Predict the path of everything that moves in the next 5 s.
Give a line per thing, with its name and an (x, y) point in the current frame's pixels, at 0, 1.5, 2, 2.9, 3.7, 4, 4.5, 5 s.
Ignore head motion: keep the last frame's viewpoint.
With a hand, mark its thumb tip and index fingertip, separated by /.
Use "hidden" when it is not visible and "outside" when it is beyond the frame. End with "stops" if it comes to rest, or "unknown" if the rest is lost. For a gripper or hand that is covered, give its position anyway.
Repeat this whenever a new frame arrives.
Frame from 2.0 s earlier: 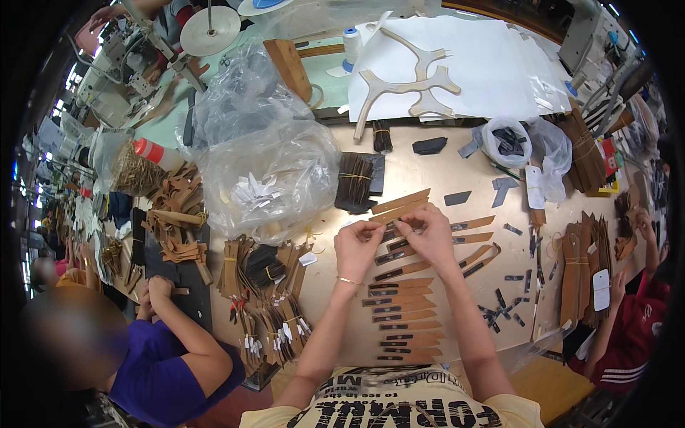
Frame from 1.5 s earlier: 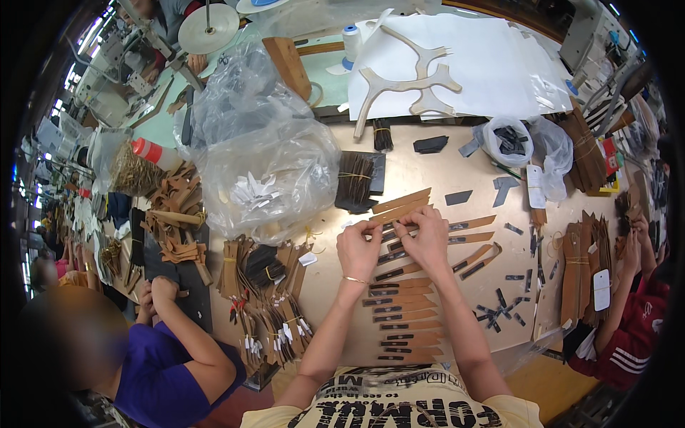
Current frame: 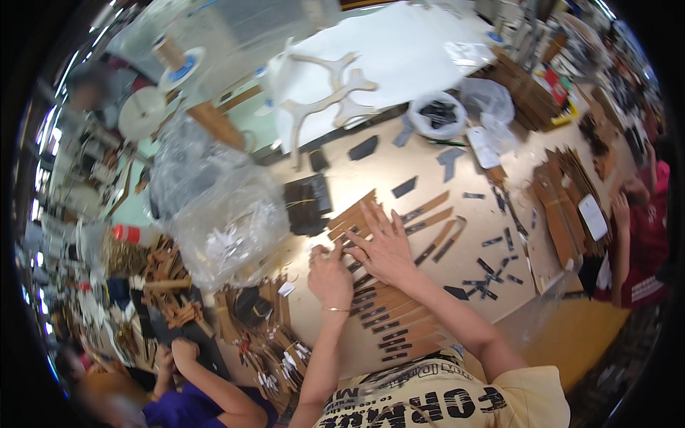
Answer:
small black adhesive strip: hidden hidden (513, 267) (378, 263) (381, 259) (359, 275) (360, 271) (336, 234)
left hand: (338, 259)/(339, 243) (426, 287)/(431, 272) (451, 286)/(454, 276) (380, 264)/(381, 256) (372, 263)/(372, 255) (360, 280)/(358, 273) (368, 283)/(365, 268) (343, 240)/(343, 242)
right hand: (349, 251)/(349, 231) (491, 255)/(492, 250) (499, 270)/(504, 258) (416, 266)/(416, 257) (544, 256)/(544, 252) (560, 290)/(564, 290) (371, 266)/(371, 263) (355, 231)/(359, 228)

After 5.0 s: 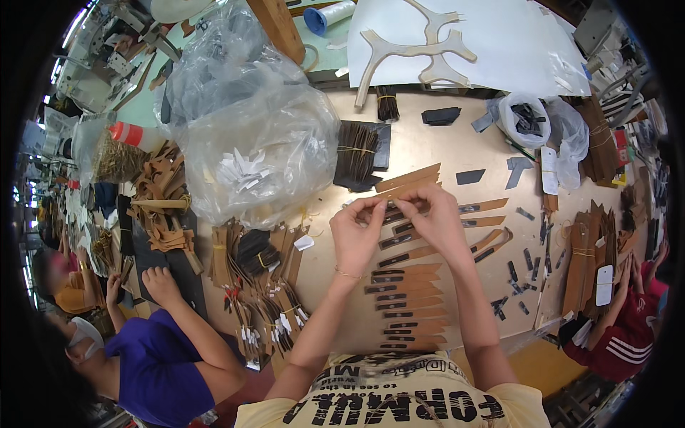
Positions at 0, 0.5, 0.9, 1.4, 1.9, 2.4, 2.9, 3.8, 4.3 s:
small black adhesive strip: hidden hidden hidden hidden hidden (485, 298) (484, 290) (467, 284) (408, 203)
left hand: (384, 205)/(381, 206) (380, 201)/(378, 203) (381, 199)/(378, 202) (375, 205)/(375, 194) (364, 212)/(371, 198) (371, 216)/(375, 194) (475, 311)/(488, 299) (463, 284)/(464, 278) (402, 210)/(401, 207)
right hand: (402, 202)/(406, 199) (404, 189)/(410, 192) (403, 189)/(411, 191) (401, 192)/(408, 188) (421, 208)/(409, 185) (509, 309)/(515, 308) (498, 310)/(504, 309) (488, 286)/(488, 290) (416, 206)/(415, 203)

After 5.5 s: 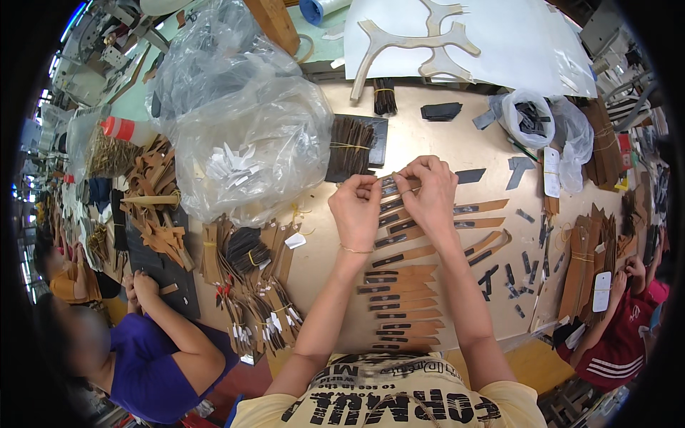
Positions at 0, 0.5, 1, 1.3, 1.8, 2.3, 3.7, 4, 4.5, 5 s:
black trapezoid leather piece: (468, 296) (468, 296) (468, 296) (468, 296) (468, 296) (470, 289) (508, 281) stops
left hand: (378, 181)/(375, 182) (378, 182)/(375, 182) (374, 194)/(379, 180) (367, 196)/(374, 182) (397, 278)/(406, 257) (384, 377)/(403, 370) unknown
right hand: (399, 178)/(403, 178) (398, 179)/(404, 178) (408, 184)/(396, 171) (417, 189)/(409, 166) (494, 286)/(501, 275) (464, 286)/(471, 263) (392, 289)/(401, 250) (377, 288)/(392, 250) (411, 299)/(425, 256) (492, 253)/(495, 231)

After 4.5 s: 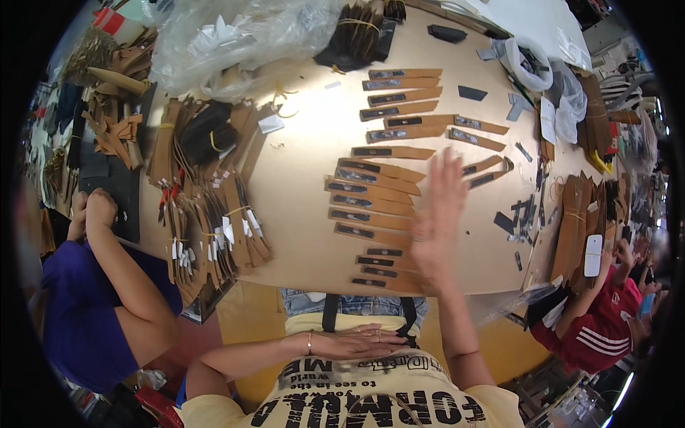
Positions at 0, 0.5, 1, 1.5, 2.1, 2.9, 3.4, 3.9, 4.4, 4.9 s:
tan leather strap with black patch: (482, 166) (482, 166) (457, 188) (470, 175) (468, 191) stops
curled tan leather strap with black patch: (491, 177) (482, 178) (477, 189) (484, 206) (458, 214) (471, 217) (462, 215) (465, 220) stops
tan leather strap with black patch: (477, 140) (477, 140) (477, 140) (477, 140) (477, 140) (477, 140) (477, 140) (477, 140) (481, 165) (482, 165)
left hand: (379, 356)/(402, 348) (411, 338)/(432, 301) (428, 260)/(444, 221) (431, 204)/(454, 178) (434, 179)/(446, 149) (447, 185)/(454, 152) (435, 232)/(438, 219) (442, 215)/(444, 198) (449, 177)/(458, 163) (448, 173)/(456, 162)
right hand: (408, 212)/(427, 161) (490, 187)/(494, 162) (456, 196)/(473, 167) (495, 218)/(501, 215) (488, 170)/(500, 149) (483, 172)/(487, 147) (474, 218)/(482, 207) (479, 226)/(483, 222) (477, 195)/(477, 170) (475, 197)/(477, 171)

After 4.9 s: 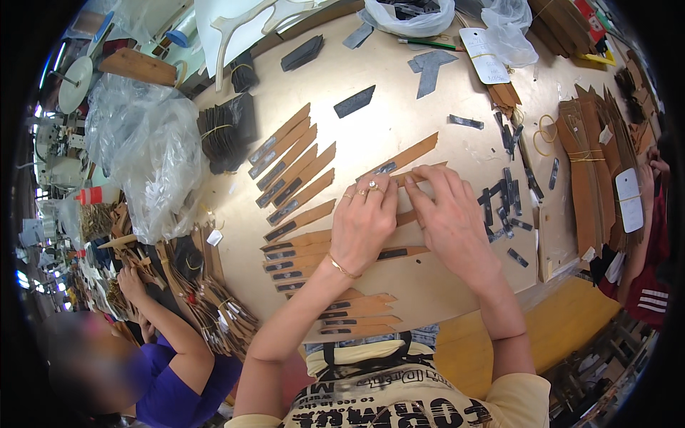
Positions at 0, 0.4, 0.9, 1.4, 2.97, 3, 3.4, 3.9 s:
left hand: (385, 197)/(387, 181) (336, 187)/(337, 180) (311, 179)/(315, 189) (382, 169)/(369, 180) (277, 289)/(285, 310) (289, 300)/(293, 317) (351, 327)/(355, 309) (355, 327)/(360, 309)
right hand: (425, 209)/(413, 181) (425, 210)/(414, 179) (433, 210)/(413, 183) (411, 187)/(409, 157) (414, 175)/(418, 142) (413, 173)/(418, 141) (423, 168)/(427, 136) (396, 311)/(389, 294)

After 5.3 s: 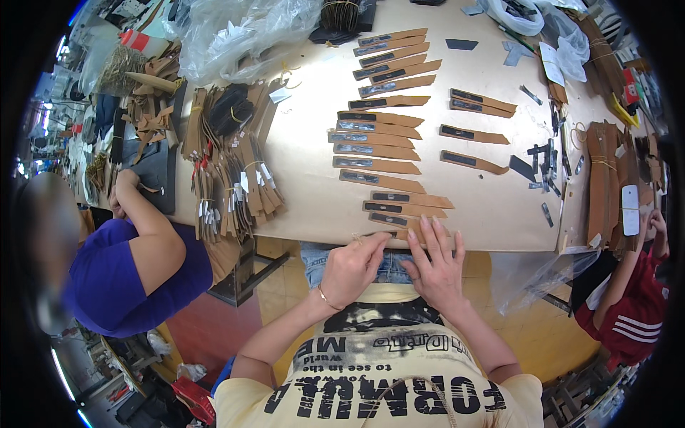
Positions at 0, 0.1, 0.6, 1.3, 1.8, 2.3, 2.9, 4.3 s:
left hand: (381, 243)/(385, 234) (376, 239)/(379, 229) (288, 202)/(296, 233) (379, 246)/(395, 224) (382, 245)/(402, 223) (389, 235)/(399, 221) (318, 198)/(315, 227) (393, 227)/(403, 202)

